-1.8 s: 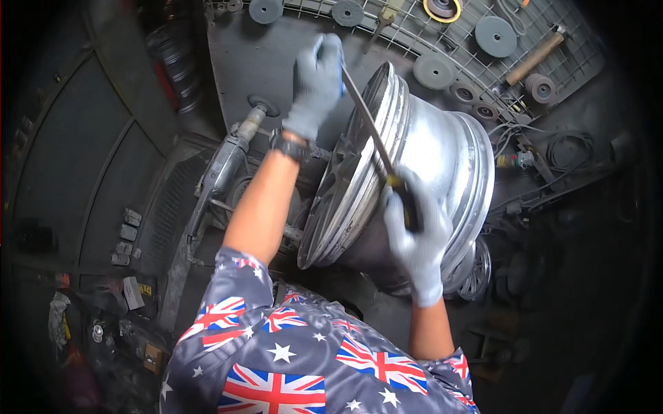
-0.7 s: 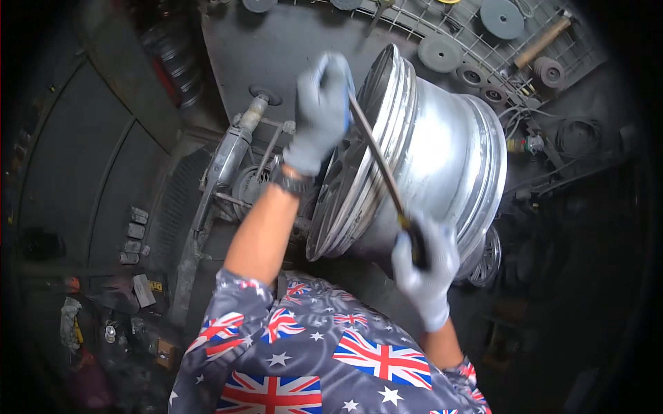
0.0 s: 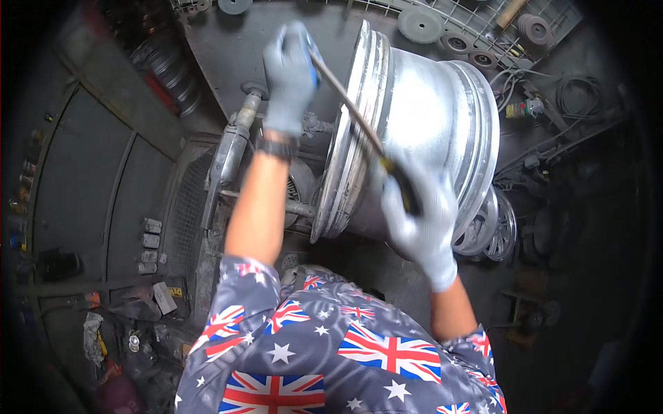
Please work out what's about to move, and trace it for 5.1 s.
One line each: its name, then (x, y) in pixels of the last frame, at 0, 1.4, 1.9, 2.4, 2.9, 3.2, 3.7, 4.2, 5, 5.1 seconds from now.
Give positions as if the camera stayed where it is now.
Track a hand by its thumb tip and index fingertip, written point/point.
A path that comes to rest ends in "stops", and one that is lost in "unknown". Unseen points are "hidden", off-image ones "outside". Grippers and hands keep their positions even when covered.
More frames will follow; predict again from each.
metal file with black and yellow handle: (365, 127) (357, 93) (368, 126) (384, 148) (369, 98) (380, 177) (385, 178) (370, 130) (373, 190) (373, 137)
left hand: (299, 27)/(309, 49) (291, 6)/(297, 29) (287, 27)/(299, 51) (300, 44)/(313, 67) (289, 20)/(297, 42) (312, 71)/(320, 94) (324, 65)/(325, 89) (311, 33)/(312, 59) (319, 73)/(320, 100) (317, 34)/(319, 59)
right hand: (398, 184)/(397, 152) (391, 151)/(392, 118) (405, 179)/(401, 150) (418, 195)/(414, 166) (406, 154)/(402, 123) (416, 229)/(413, 202) (412, 229)/(412, 200) (406, 189)/(407, 158) (398, 241)/(400, 215) (398, 199)/(401, 169)

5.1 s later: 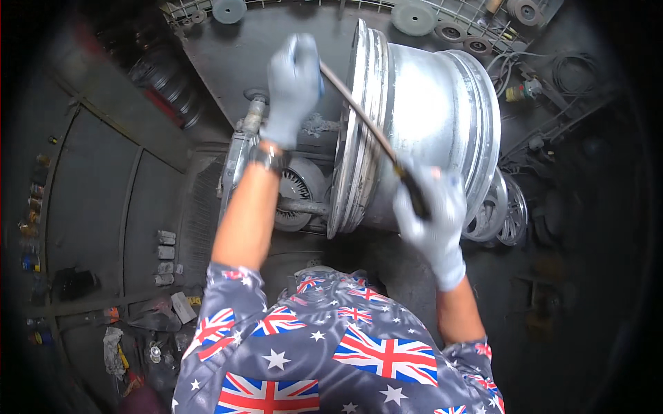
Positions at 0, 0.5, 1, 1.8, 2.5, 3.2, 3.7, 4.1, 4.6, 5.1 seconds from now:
metal file with black and yellow handle: (374, 130) (518, 91) (537, 120) (507, 144) (520, 163) (518, 170) (436, 183) (376, 165) (368, 124) (378, 148)
left hand: (308, 38)/(312, 61) (367, 128)/(348, 108) (366, 139)/(353, 149) (338, 171)/(332, 169) (365, 52)/(358, 41) (346, 207)/(332, 170) (263, 163)/(272, 152) (314, 82)/(324, 82) (319, 25)/(326, 43) (317, 45)/(325, 66)
right hand: (405, 187)/(404, 158) (488, 136)/(501, 131) (491, 155)/(499, 153) (461, 184)/(469, 181) (469, 195)/(476, 194) (472, 197)/(480, 195) (433, 213)/(443, 194) (402, 225)/(413, 196) (395, 181)/(395, 149) (404, 204)/(403, 172)

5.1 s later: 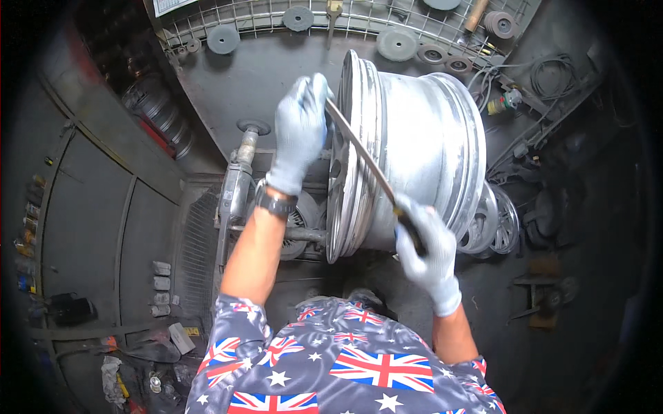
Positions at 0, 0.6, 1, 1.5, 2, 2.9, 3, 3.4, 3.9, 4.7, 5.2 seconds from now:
metal file with black and yellow handle: (377, 173) (374, 153) (372, 135) (372, 135) (360, 110) (357, 114) (372, 144) (366, 119) (375, 135) (373, 135) (360, 114)
left hand: (317, 76)/(324, 96) (308, 58)/(319, 79) (298, 50)/(311, 69) (292, 54)/(307, 72) (284, 45)/(297, 62) (282, 46)/(294, 61) (295, 64)/(306, 81) (290, 46)/(304, 63) (296, 57)/(310, 74) (298, 52)/(311, 71) (293, 41)/(305, 60)
right hand: (404, 224)/(402, 194) (409, 196)/(403, 169) (408, 176)/(401, 147) (410, 177)/(403, 146) (401, 156)/(393, 126) (397, 159)/(389, 129) (413, 190)/(405, 160) (404, 166)/(398, 132) (412, 174)/(404, 143) (406, 172)/(400, 140) (396, 160)/(392, 128)

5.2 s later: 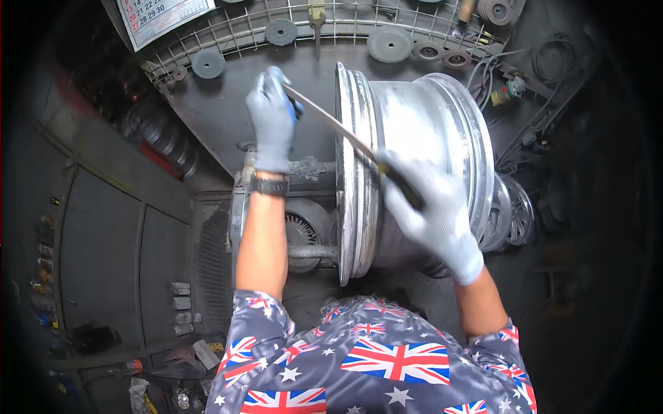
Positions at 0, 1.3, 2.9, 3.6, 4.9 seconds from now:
metal file with black and yellow handle: (354, 141) (339, 122) (369, 158) (374, 167) (359, 162)
left hand: (275, 67)/(291, 85) (260, 64)/(275, 80) (276, 91)/(292, 107) (289, 84)/(303, 101) (280, 76)/(293, 95)
right hand: (396, 188)/(388, 156) (382, 167)/(374, 137) (418, 204)/(405, 175) (418, 210)/(409, 185) (400, 209)/(393, 182)

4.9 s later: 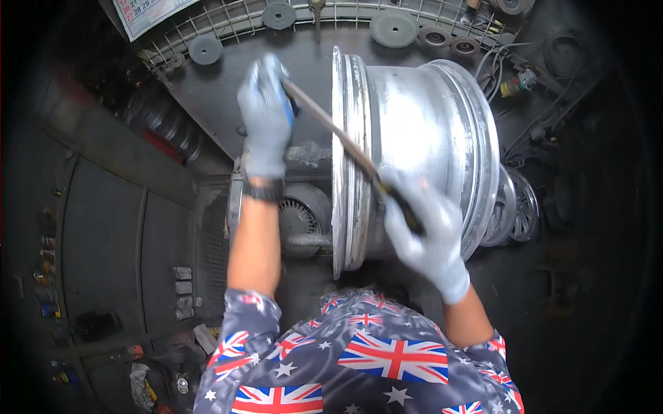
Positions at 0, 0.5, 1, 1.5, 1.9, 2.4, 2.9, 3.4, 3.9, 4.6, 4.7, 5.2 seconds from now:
metal file with black and yellow handle: (354, 152) (362, 164) (366, 177) (376, 190) (370, 170) (374, 176) (376, 179) (375, 176) (364, 160) (340, 128) (357, 171) (364, 192)
left hand: (272, 61)/(287, 80) (272, 67)/(290, 85) (279, 78)/(295, 97) (295, 87)/(315, 104) (283, 76)/(306, 93) (290, 77)/(312, 92) (293, 77)/(313, 90) (289, 78)/(308, 92) (277, 65)/(297, 81) (252, 45)/(272, 60) (268, 71)/(290, 88) (279, 88)/(301, 103)
right hand: (397, 204)/(389, 176) (405, 213)/(397, 184) (406, 227)/(402, 196) (412, 239)/(407, 214) (413, 223)/(406, 194) (420, 228)/(412, 201) (416, 231)/(411, 203) (413, 233)/(407, 205) (403, 214)/(395, 179) (382, 186)/(375, 153) (397, 227)/(391, 198) (402, 244)/(398, 217)

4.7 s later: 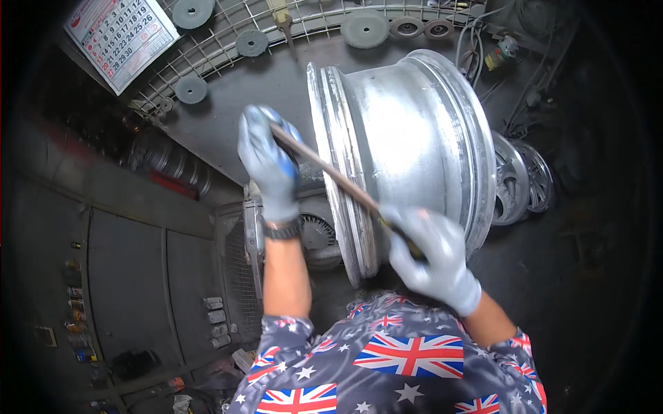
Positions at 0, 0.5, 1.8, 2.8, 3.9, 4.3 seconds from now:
metal file with black and yellow handle: (349, 186) (359, 206) (353, 177) (366, 198) (314, 125) (346, 161)
left hand: (244, 109)/(270, 119) (258, 123)/(284, 131) (252, 105)/(275, 116) (269, 112)/(295, 123) (230, 76)/(253, 84) (247, 94)/(270, 103)
right hand: (400, 232)/(387, 206) (409, 246)/(397, 223) (401, 223)/(387, 196) (417, 242)/(405, 216) (375, 172)/(360, 141) (398, 208)/(385, 179)

